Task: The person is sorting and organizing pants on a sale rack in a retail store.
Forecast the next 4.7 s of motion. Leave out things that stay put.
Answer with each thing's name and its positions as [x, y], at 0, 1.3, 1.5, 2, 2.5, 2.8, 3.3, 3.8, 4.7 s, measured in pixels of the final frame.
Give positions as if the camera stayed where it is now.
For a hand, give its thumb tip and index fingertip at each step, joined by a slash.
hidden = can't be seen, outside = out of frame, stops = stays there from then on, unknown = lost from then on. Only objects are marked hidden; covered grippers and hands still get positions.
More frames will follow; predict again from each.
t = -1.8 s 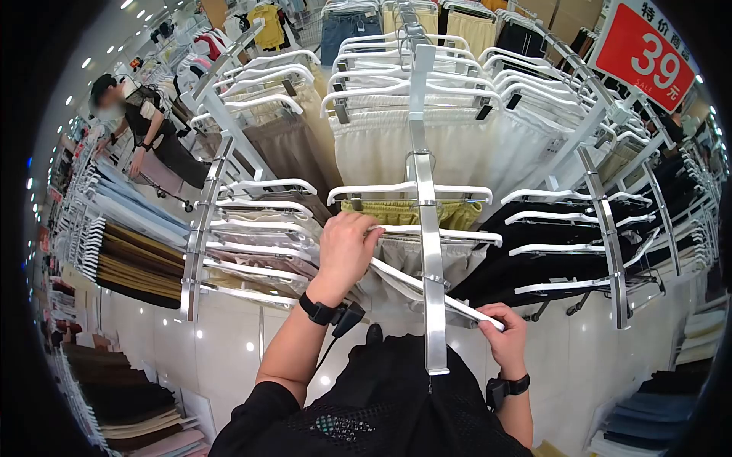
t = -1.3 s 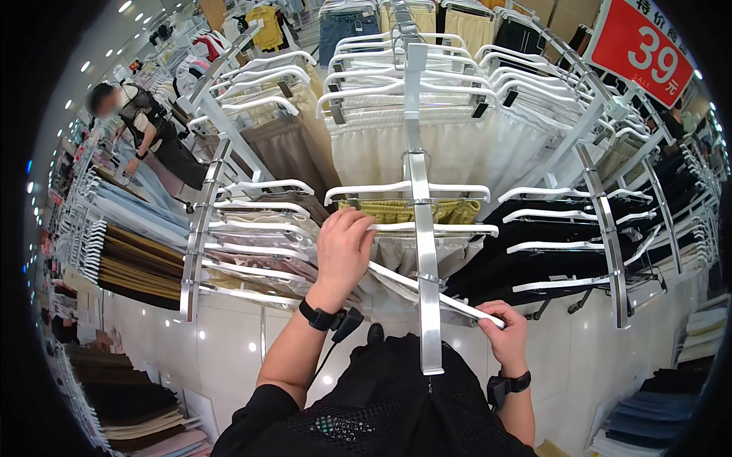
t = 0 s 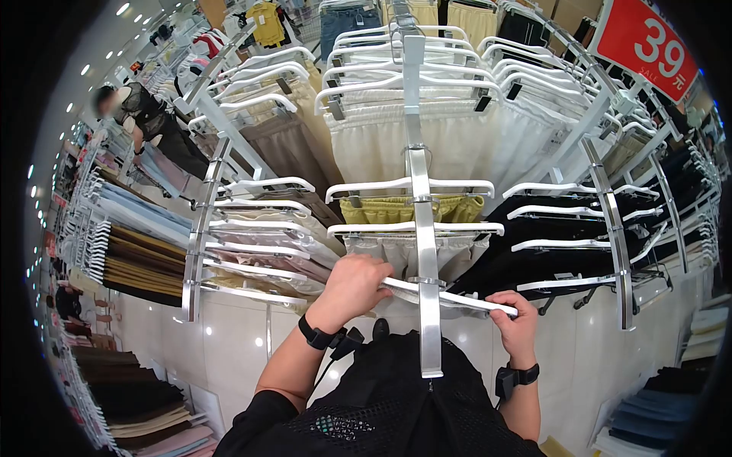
light grey shorts on white hanger: [444, 299] [445, 299] [445, 299] [446, 301] [446, 301] [447, 304] [450, 305] [414, 292] [414, 292]
left hand: [388, 288]/[385, 277] [385, 282]/[384, 277] [384, 283]/[383, 278] [385, 287]/[382, 280] [386, 288]/[382, 281] [385, 292]/[381, 284] [386, 298]/[383, 287] [347, 286]/[333, 260] [182, 297]/[175, 285]
right hand: [489, 307]/[492, 299] [490, 307]/[493, 298] [490, 308]/[492, 300] [490, 310]/[492, 302] [490, 310]/[492, 304] [491, 312]/[492, 307] [492, 313]/[493, 308] [493, 320]/[507, 297] [428, 341]/[441, 329]

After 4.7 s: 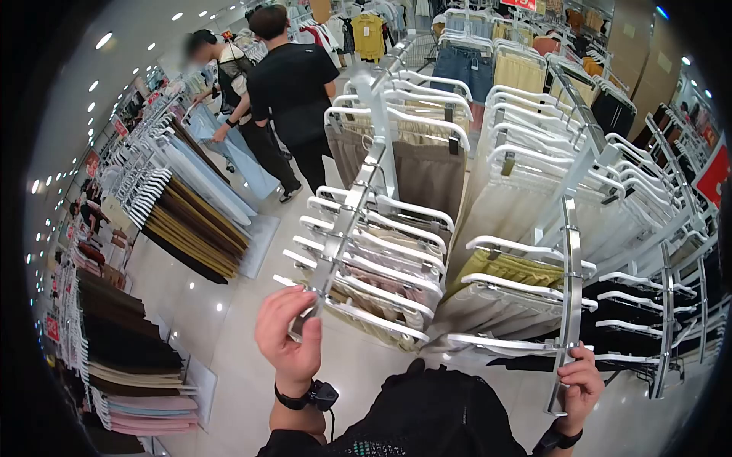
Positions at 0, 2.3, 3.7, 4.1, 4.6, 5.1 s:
brown shorts on white hanger: [400, 215] [400, 215] [400, 215] [400, 215] [374, 224] [387, 226]
cream shorts on white hanger: [383, 228] [383, 228] [370, 255] [346, 291] [339, 292] [339, 292]
pale lilac shorts on white hanger: [375, 247] [375, 247] [371, 268] [348, 306] stops
pink shorts on white hanger: [366, 270] [366, 270] [362, 279] [342, 316] stops
khaki shorts on white hanger: [358, 291] [358, 291] [358, 291] [338, 327] stops
left hand: [325, 316]/[317, 298] [311, 314]/[317, 308] [324, 245]/[331, 242] [308, 286]/[308, 282] [305, 208]/[308, 197] [339, 210]/[347, 204]
right hand: [569, 388]/[565, 382] [434, 446]/[432, 446] [284, 321]/[304, 287] [269, 320]/[296, 285] [274, 316]/[302, 301] [278, 311]/[301, 301]

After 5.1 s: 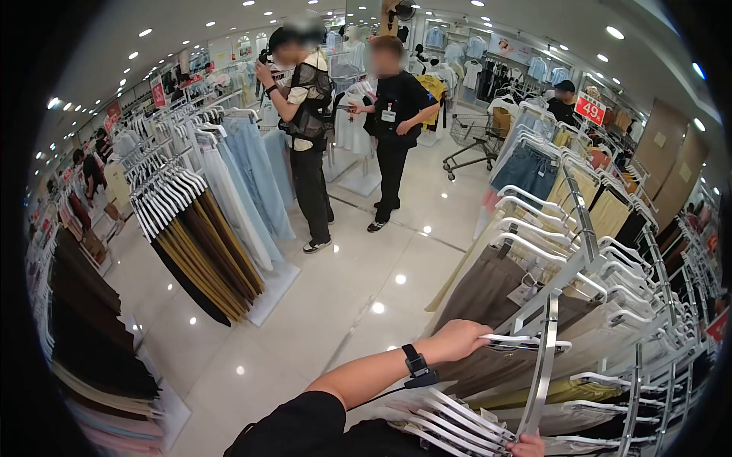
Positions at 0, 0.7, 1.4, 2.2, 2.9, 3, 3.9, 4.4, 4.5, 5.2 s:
brown shorts on white hanger: [509, 352] [518, 361] [539, 355] stops
cream shorts on white hanger: [471, 412] [471, 412] [471, 412] [496, 396] [517, 370] [529, 367] stops
pale lilac shorts on white hanger: [463, 423] [463, 423] [463, 423] [463, 423] [463, 423] [463, 423] [481, 423] [499, 384] [501, 382] [509, 379]
left hand: [487, 339]/[490, 332] [489, 330]/[488, 325] [448, 399]/[457, 391] [464, 369]/[464, 366] [466, 343]/[468, 330] [460, 345]/[463, 329] [463, 409]/[467, 404] [473, 366]/[473, 362] [473, 365]/[473, 361] [444, 428]/[454, 421]

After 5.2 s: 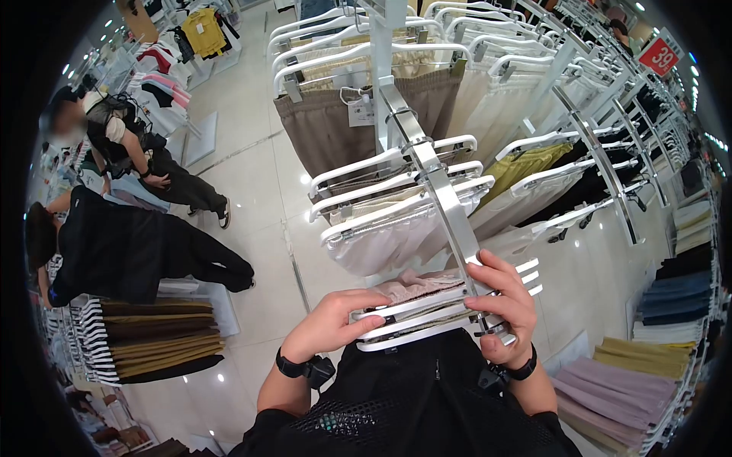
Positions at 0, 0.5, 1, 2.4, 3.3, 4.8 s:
pink shorts on white hanger: [421, 296] [432, 277] [420, 239] [410, 236] stops
khaki shorts on white hanger: [426, 319] [426, 319] [426, 319] [434, 287] [420, 256] [420, 256]
pale yellow shorts on white hanger: [428, 334] [428, 334] [428, 334] [428, 334] [428, 334] [439, 284]
left hand: [382, 317]/[389, 300] [377, 274]/[382, 264] [359, 248]/[361, 237] [388, 292]/[392, 281] [393, 341]/[396, 314] [389, 297]/[393, 284]
right hand: [473, 340]/[465, 296] [477, 336]/[469, 290] [475, 339]/[463, 296] [477, 336]/[467, 293] [467, 333]/[465, 293] [464, 324]/[475, 272]

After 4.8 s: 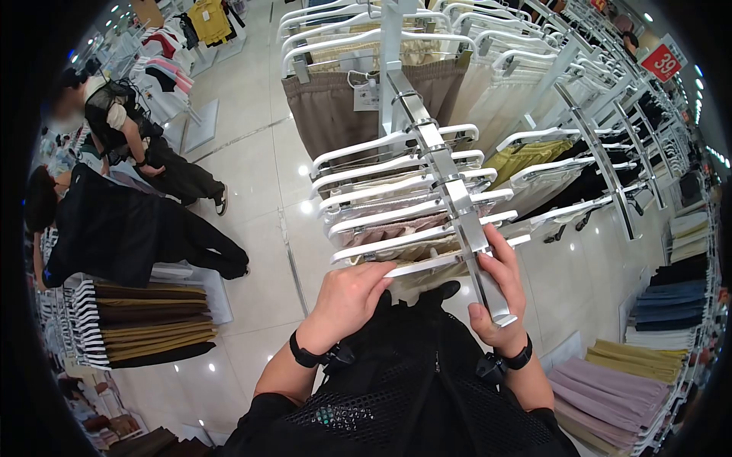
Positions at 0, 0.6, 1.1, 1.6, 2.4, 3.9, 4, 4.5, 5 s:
pale yellow shorts on white hanger: [438, 267] [439, 271] [439, 270] [422, 271] [422, 271] [422, 271] [422, 271] [422, 271] hidden
left hand: [387, 277]/[392, 264] [390, 286]/[394, 272] [394, 283]/[396, 269] [518, 338]/[515, 270] unknown
right hand: [464, 303]/[476, 250] [468, 299]/[476, 258] [467, 300]/[477, 257] [467, 319]/[483, 255] unknown

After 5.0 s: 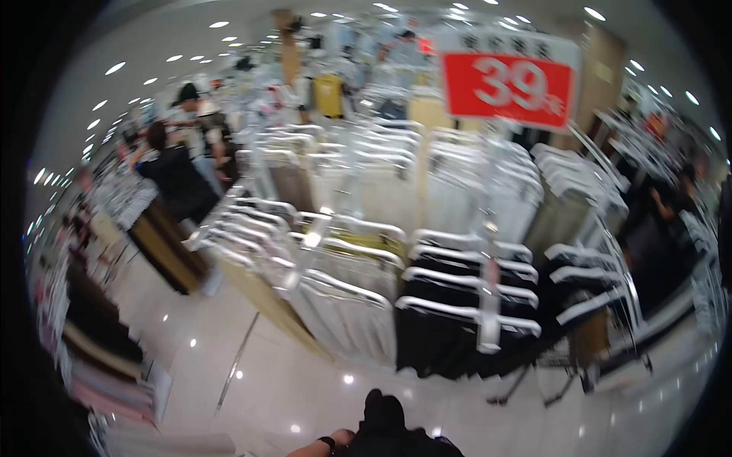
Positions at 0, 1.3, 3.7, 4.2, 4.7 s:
wire shopping cart: [560, 354] [630, 292] hidden [614, 300] hidden

